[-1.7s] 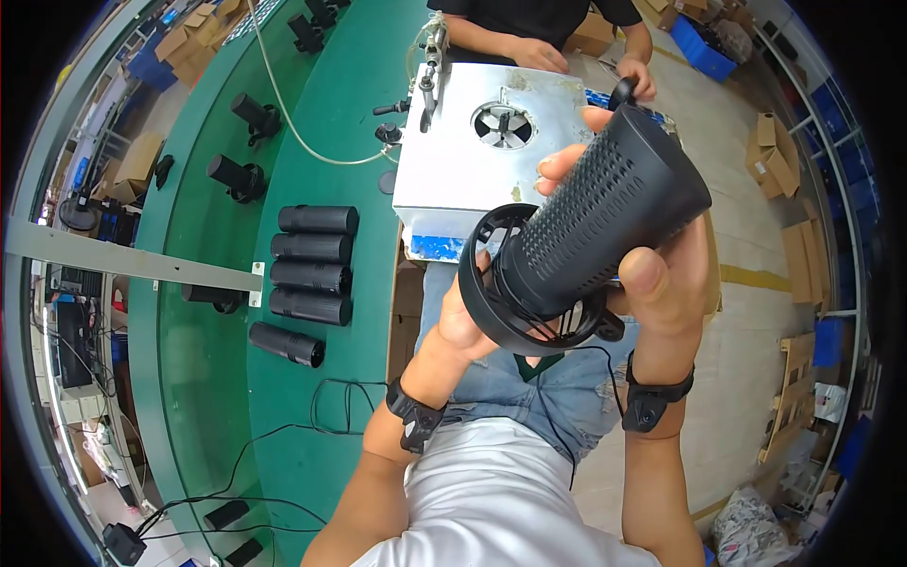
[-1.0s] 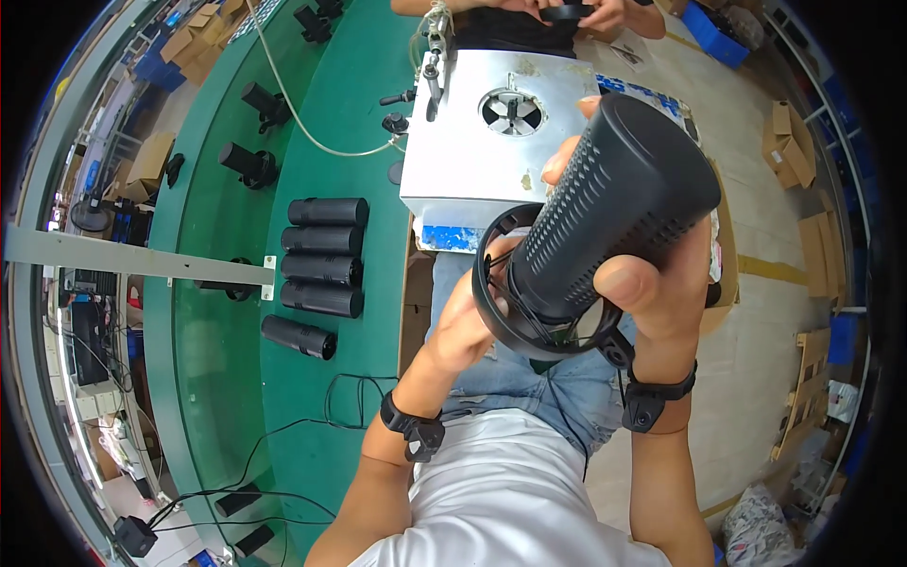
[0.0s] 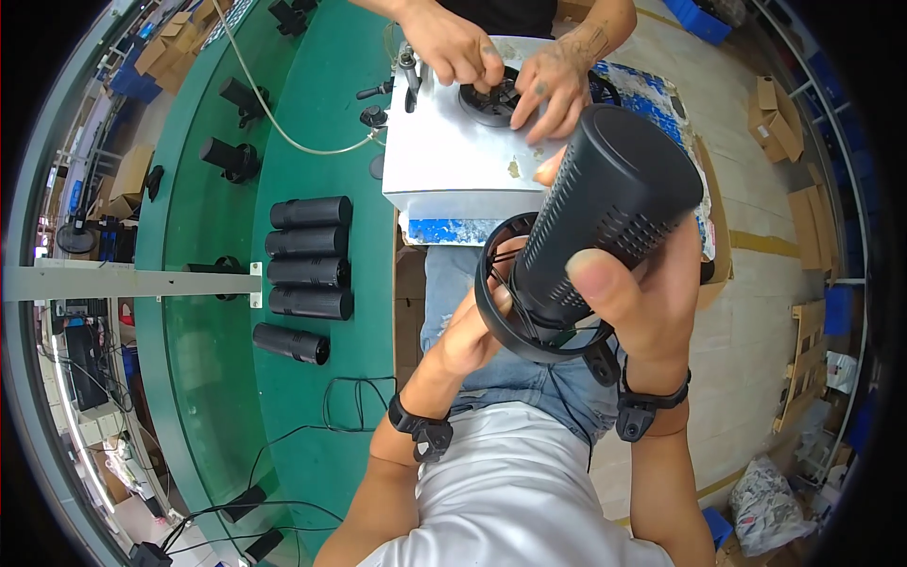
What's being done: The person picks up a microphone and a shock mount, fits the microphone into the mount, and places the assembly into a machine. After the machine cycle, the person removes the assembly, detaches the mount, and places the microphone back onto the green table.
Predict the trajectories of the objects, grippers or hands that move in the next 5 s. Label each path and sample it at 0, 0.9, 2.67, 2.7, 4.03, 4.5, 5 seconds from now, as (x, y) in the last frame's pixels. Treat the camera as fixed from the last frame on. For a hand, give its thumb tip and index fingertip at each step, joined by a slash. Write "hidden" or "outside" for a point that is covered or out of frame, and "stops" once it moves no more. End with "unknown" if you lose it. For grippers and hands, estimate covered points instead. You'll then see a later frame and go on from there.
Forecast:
black microphone with shock mount: (592, 231) (547, 258) (210, 342) stops
black cylindrical microphone: (244, 503) (244, 503) (244, 503) (244, 503) (516, 306) (596, 159) (400, 72)
left hand: (502, 285)/(533, 240) (504, 305)/(534, 279) (192, 377)/(185, 394) (193, 381)/(183, 399) (440, 223)/(434, 164) (559, 283)/(524, 205) (519, 224)/(492, 146)
right hand: (579, 272)/(590, 129) (590, 302)/(563, 121) (488, 321)/(483, 309) (488, 321)/(483, 309) (505, 277)/(439, 245) (644, 184)/(594, 134) (656, 168)/(630, 81)

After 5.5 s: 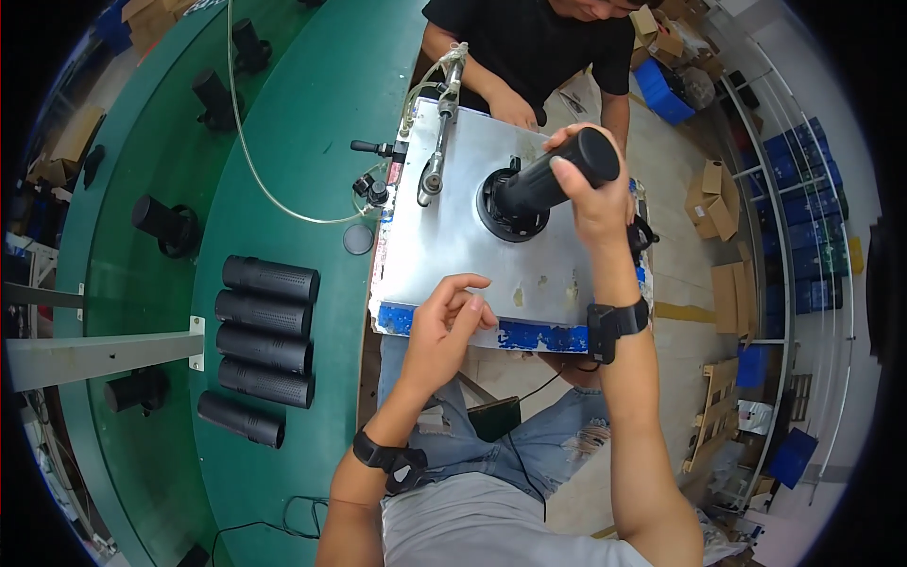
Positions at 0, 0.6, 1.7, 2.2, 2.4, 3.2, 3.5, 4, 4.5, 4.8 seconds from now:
black cylindrical microphone: (558, 174) (544, 183) (546, 183) (625, 282) (625, 311) (644, 391) (656, 397) (640, 396) (656, 427) (651, 435)
black ring shock mount: (512, 204) (512, 204) (514, 205) (585, 408) (599, 434) (619, 487) (623, 482) (598, 447) (603, 457) (599, 456)
left hand: (478, 298)/(486, 282) (375, 149)/(383, 140) (356, 147)/(340, 134) (567, 433)/(519, 278) (580, 463)/(539, 318) (600, 505)/(573, 375) (599, 486)/(596, 418) (561, 466)/(536, 356) (570, 471)/(558, 381) (572, 470)/(570, 413)
right hand: (557, 169)/(569, 134) (535, 188)/(537, 154) (588, 154)/(581, 136) (727, 436)/(746, 268) (715, 486)/(755, 333) (723, 540)/(761, 394) (725, 525)/(759, 383) (715, 512)/(744, 383) (691, 540)/(752, 425) (690, 535)/(746, 407)

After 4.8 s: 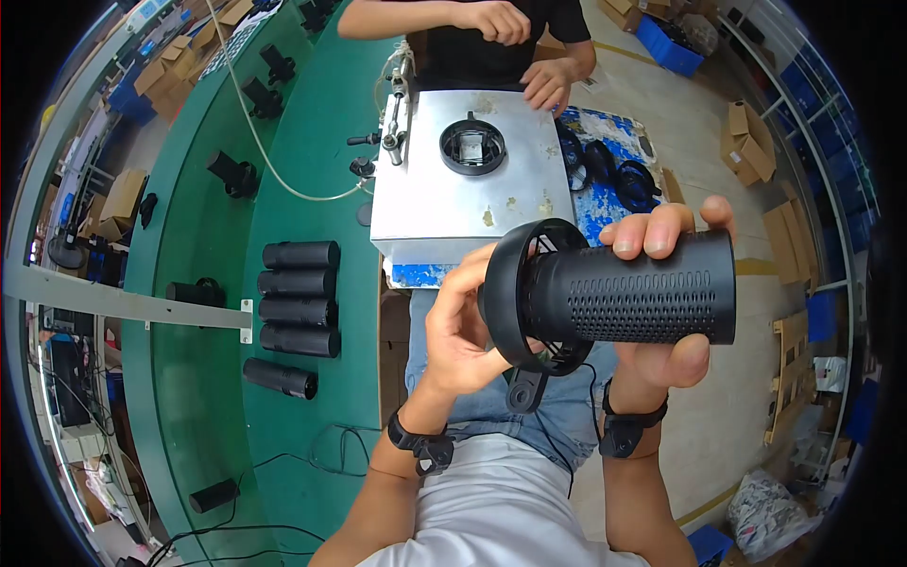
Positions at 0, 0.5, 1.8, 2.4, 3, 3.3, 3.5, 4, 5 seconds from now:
black cylindrical microphone: (628, 291) (607, 280) (190, 375) stops
black ring shock mount: (539, 298) (514, 296) (209, 375) stops
black cylindrical microphone: (214, 495) (214, 495) (214, 495) (208, 409) (622, 257) (611, 274) (585, 251) (473, 94) (473, 121)
left hand: (548, 354)/(511, 265) (514, 339)/(463, 281) (168, 417)/(157, 432) (173, 401)/(179, 406) (560, 337)/(546, 255) (552, 313)/(554, 274) (491, 256)/(540, 270) (470, 272)/(488, 269) (484, 278)/(496, 269)
right hand: (699, 412)/(715, 197) (653, 346)/(651, 186) (490, 336)/(485, 311) (453, 329)/(449, 305) (643, 270)/(618, 211) (680, 289)/(648, 205) (661, 264)/(628, 173) (475, 80)/(477, 57) (456, 127)/(463, 96)

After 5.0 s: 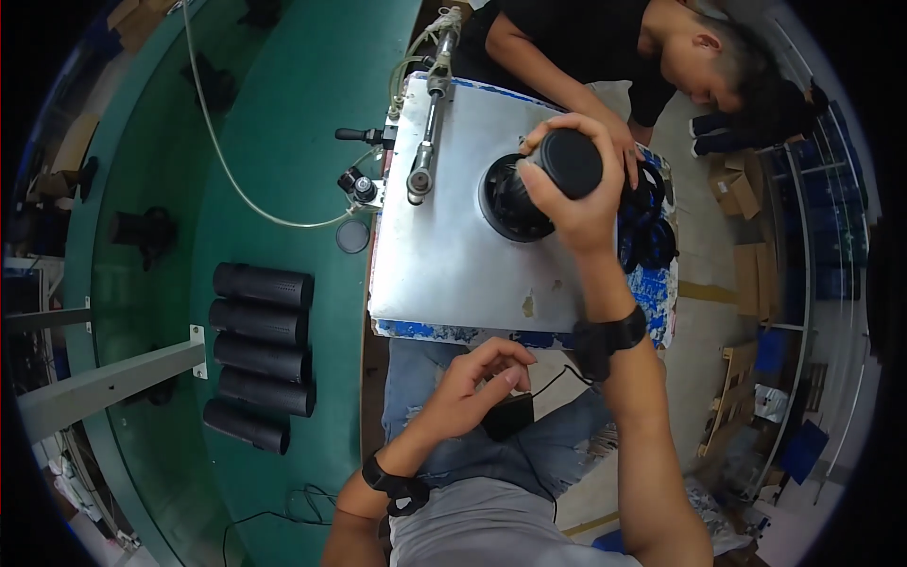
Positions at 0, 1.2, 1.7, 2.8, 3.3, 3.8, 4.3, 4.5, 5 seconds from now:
black cylindrical microphone: (553, 173) (557, 178) (538, 170) (658, 460) (619, 442) (610, 507) (187, 468) (161, 446) (157, 423)
black ring shock mount: (519, 198) (519, 198) (519, 198) (570, 478) (524, 466) (543, 428) (218, 447) (178, 433) (176, 413)
left hand: (515, 374)/(528, 361) (368, 116)/(354, 110) (335, 144)/(327, 133) (540, 511)/(537, 379) (466, 424)/(516, 387) (435, 427)/(466, 381) (206, 470)/(180, 466) (168, 438)/(160, 456) (244, 419)/(226, 429)
right hand: (526, 173)/(548, 129) (540, 170)/(553, 133) (526, 158)/(541, 132) outside/(786, 509) outside/(732, 549) outside/(710, 477) (400, 457)/(377, 417) (423, 412)/(412, 378) (436, 411)/(429, 384)

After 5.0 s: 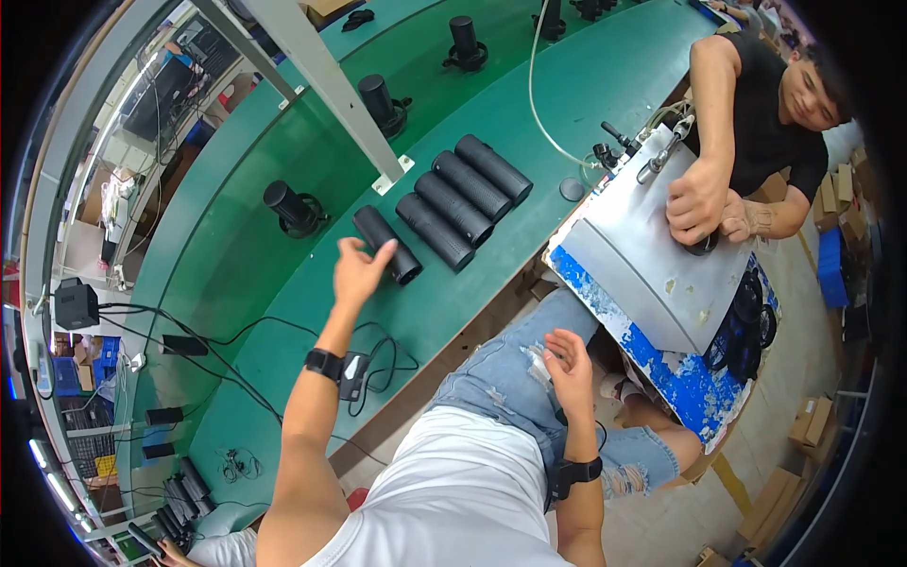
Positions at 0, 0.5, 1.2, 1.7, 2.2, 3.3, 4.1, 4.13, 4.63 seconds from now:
black cylindrical microphone: (387, 244) (485, 264) (765, 268) (720, 192) (785, 217) (725, 288) (734, 255) (746, 241) (724, 216)
left hand: (384, 244)/(349, 245) (446, 288)/(485, 298) (642, 328)/(652, 352) (593, 336)/(602, 345) (620, 329)/(627, 322) (680, 257)/(682, 247) (681, 257)/(688, 242) (680, 257)/(690, 239) (656, 242)/(662, 234)
right hand: (545, 356)/(556, 332) (568, 336)/(563, 306) (782, 283)/(791, 253) (709, 187)/(719, 170) (781, 217)/(795, 190) (717, 306)/(706, 252) (728, 272)/(727, 219) (736, 262)/(740, 208) (710, 204)/(740, 189)

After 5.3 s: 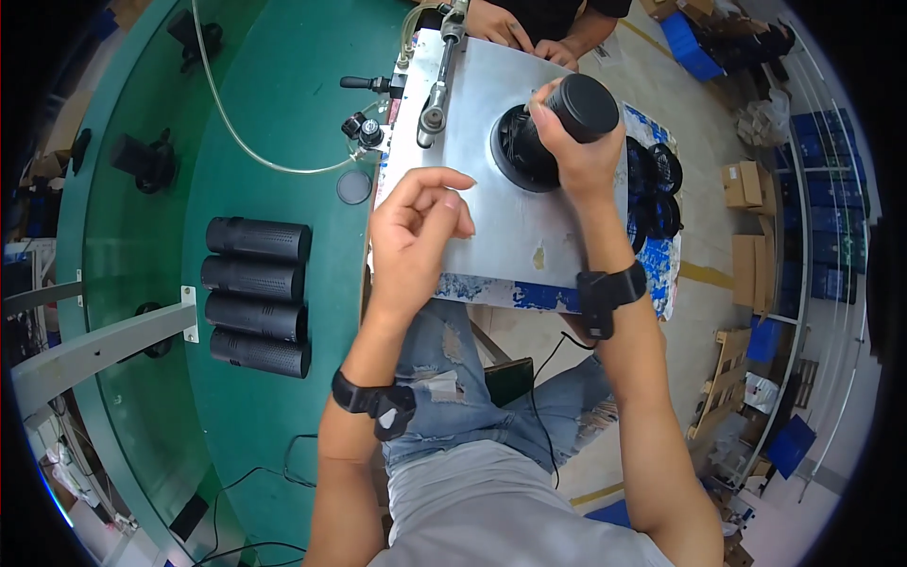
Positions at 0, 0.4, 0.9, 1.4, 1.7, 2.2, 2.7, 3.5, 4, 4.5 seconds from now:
black cylindrical microphone: (564, 123) (572, 128) (569, 124) (814, 382) (714, 360) (712, 422) (700, 440) (709, 524) (679, 459) (698, 541)
black ring shock mount: (530, 149) (530, 149) (530, 149) (709, 369) (603, 373) (602, 426) (583, 448) (612, 513) (570, 456) (622, 517)
left hand: (454, 197)/(466, 182) (359, 55)/(349, 46) (359, 84)/(350, 81) (604, 345)/(563, 157) (601, 414)/(551, 257) (601, 463)/(565, 306) (577, 488)/(554, 317) unknown
right hand: (544, 106)/(557, 88) (556, 126)/(550, 101) (546, 124)/(545, 104) (835, 429)/(852, 251) (731, 514)/(781, 397) (693, 557)/(741, 494) (661, 558)/(754, 483) (648, 556)/(748, 486) (630, 556)/(727, 494) (663, 563)/(731, 505)

